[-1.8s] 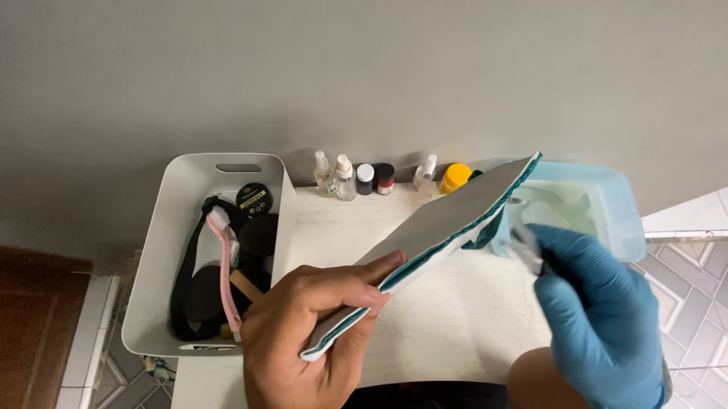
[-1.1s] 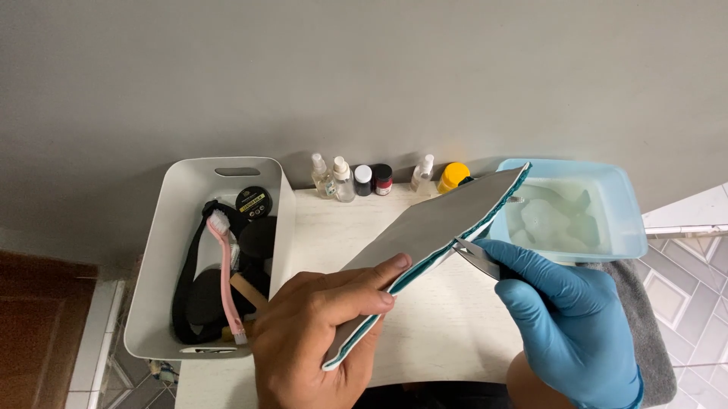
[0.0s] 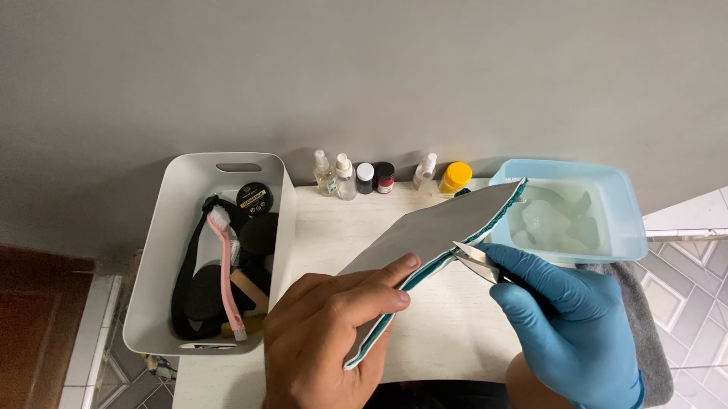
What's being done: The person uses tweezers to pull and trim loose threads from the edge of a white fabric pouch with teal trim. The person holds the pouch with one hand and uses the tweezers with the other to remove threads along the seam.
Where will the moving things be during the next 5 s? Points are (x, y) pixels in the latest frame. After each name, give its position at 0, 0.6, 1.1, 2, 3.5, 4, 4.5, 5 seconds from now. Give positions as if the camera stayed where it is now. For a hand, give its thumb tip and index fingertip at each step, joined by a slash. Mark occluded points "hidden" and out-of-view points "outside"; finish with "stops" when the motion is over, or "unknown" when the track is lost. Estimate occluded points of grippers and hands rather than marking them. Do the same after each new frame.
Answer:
right hand: (502, 287)/(491, 253) (505, 278)/(485, 253) (506, 279)/(484, 250) (503, 282)/(484, 253) (513, 275)/(498, 251) (510, 283)/(489, 254) (508, 281)/(489, 252) (510, 276)/(484, 251)

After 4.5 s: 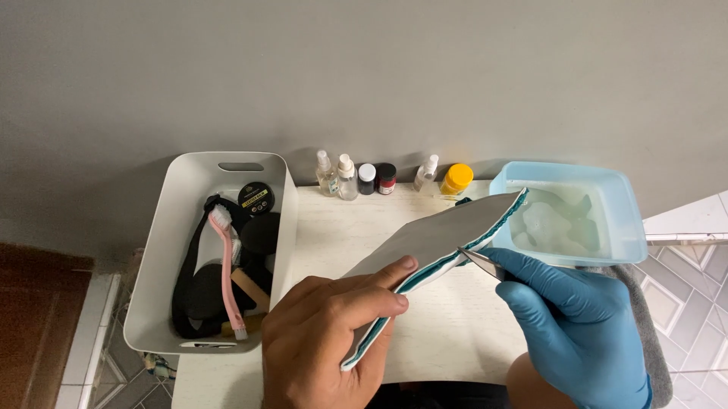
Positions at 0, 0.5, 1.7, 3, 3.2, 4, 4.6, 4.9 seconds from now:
white fabric pouch with teal trim: (432, 253) (430, 254) (433, 255) (419, 260) (412, 267) (410, 275) (430, 279) (432, 282)
metal thread snips with black handle: (500, 274) (500, 271) (515, 273) (513, 252) (515, 256) (523, 257) (497, 272) (486, 282)
left hand: (390, 292)/(395, 304) (391, 292)/(395, 301) (391, 293)/(397, 305) (431, 271)/(419, 250) (437, 261)/(425, 247) (433, 281)/(413, 250) (412, 268)/(417, 269) (413, 267)/(413, 269)
right hand: (510, 281)/(491, 252) (512, 276)/(487, 252) (524, 281)/(499, 254) (480, 257)/(482, 237) (483, 257)/(479, 254) (487, 261)/(487, 253) (493, 294)/(485, 245) (485, 295)/(475, 257)

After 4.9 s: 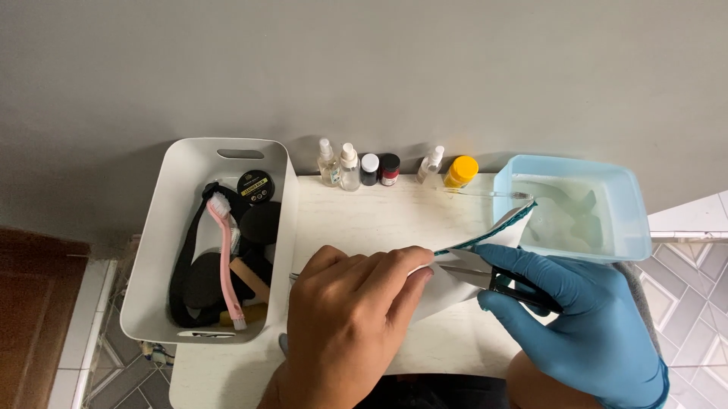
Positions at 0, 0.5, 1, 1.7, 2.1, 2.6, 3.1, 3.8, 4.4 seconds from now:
white fabric pouch with teal trim: (438, 278) (427, 268) (424, 276) (429, 282) (431, 284) (429, 276) (433, 280) (423, 293) (413, 300)
metal thread snips with black handle: (493, 279) (493, 278) (491, 278) (489, 286) (490, 287) (505, 284) (492, 288) (473, 294) (459, 297)
left hand: (419, 263)/(420, 266) (425, 270)/(422, 252) (425, 280)/(416, 261) (429, 287)/(419, 265) (430, 290)/(422, 269) (422, 280)/(417, 259) (418, 270)/(423, 247) (403, 266)/(419, 238) (401, 272)/(418, 240)
right hand: (491, 292)/(482, 254) (486, 295)/(481, 257) (482, 294)/(490, 248) (481, 302)/(481, 255) (481, 305)/(480, 258) (499, 303)/(497, 258) (486, 305)/(480, 263) (471, 312)/(454, 277) (456, 308)/(457, 300)

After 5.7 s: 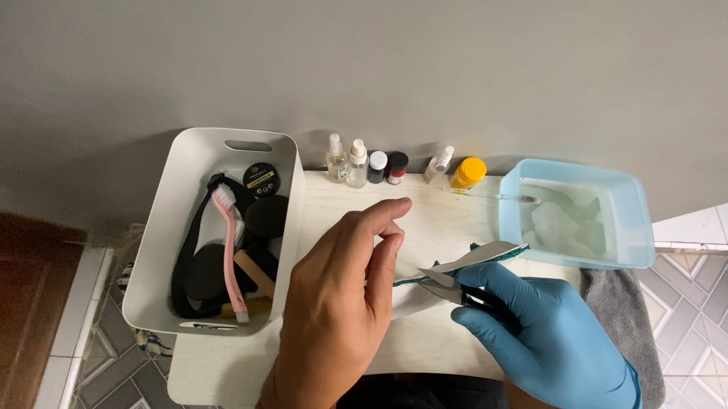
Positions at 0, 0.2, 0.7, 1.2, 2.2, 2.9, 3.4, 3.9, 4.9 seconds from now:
white fabric pouch with teal trim: (412, 293) (411, 293) (411, 295) (413, 296) (419, 270) (475, 268) (478, 258) (475, 252) (474, 250)
metal thread snips with black handle: (463, 293) (461, 294) (458, 294) (473, 287) (546, 222) (620, 219) (607, 281) (510, 303) (507, 313)
left hand: (391, 239)/(403, 208) (390, 241)/(403, 209) (389, 241)/(401, 209) (388, 240)/(400, 208) (360, 245)/(369, 251) (460, 299)/(448, 292) (457, 289)/(454, 265) (448, 284)/(450, 264) (449, 281)/(450, 264)
right hand: (461, 313)/(463, 299) (460, 311)/(465, 301) (457, 311)/(459, 297) (469, 303)/(468, 288) (514, 218)/(528, 245) (567, 220)/(561, 213) (588, 301)/(612, 246) (503, 319)/(504, 271) (497, 328)/(497, 280)

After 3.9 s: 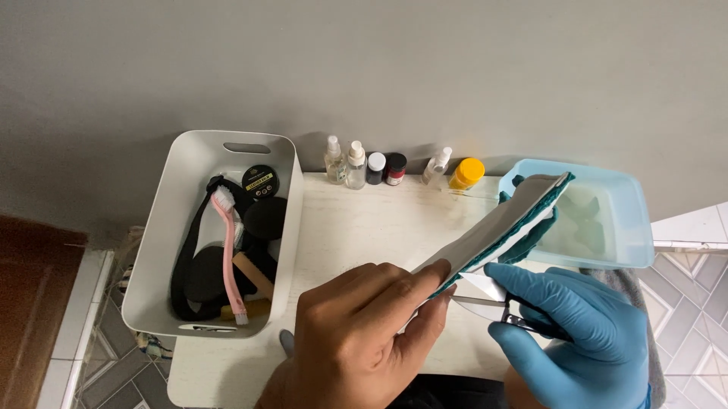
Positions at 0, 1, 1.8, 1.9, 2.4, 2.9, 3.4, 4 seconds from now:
metal thread snips with black handle: (506, 303) (503, 313) (502, 314) (503, 313) (503, 314) (497, 305) (491, 302) (488, 303)
left hand: (443, 284)/(444, 264) (443, 282)/(445, 265) (437, 279)/(443, 268) (435, 278)/(443, 267) (435, 278)/(443, 267) (441, 273)/(438, 272) (440, 274)/(428, 289) (438, 274)/(426, 286)
right hand: (499, 319)/(500, 271) (493, 328)/(493, 280) (492, 331)/(491, 282) (494, 330)/(493, 283) (491, 332)/(493, 284) (485, 314)/(491, 274) (477, 315)/(491, 269) (479, 306)/(484, 276)

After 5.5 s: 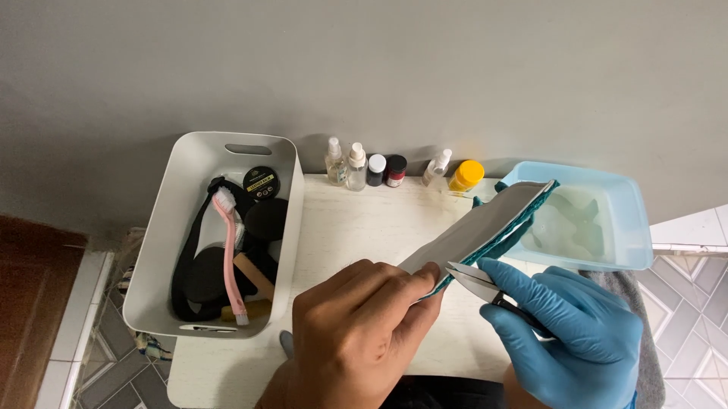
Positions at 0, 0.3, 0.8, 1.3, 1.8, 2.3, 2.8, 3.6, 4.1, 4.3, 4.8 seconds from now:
metal thread snips with black handle: (498, 295) (502, 298) (490, 303) (489, 304) (500, 303) (502, 296) (502, 295) (502, 295) (508, 293) (510, 295) (519, 288)
right hand: (490, 299)/(494, 268) (485, 309)/(494, 270) (474, 320)/(485, 270) (475, 310)/(480, 278) (482, 314)/(492, 274) (486, 309)/(497, 264) (487, 305)/(496, 267) (490, 300)/(497, 265) (501, 297)/(502, 263) (504, 300)/(503, 268) (509, 298)/(513, 256)

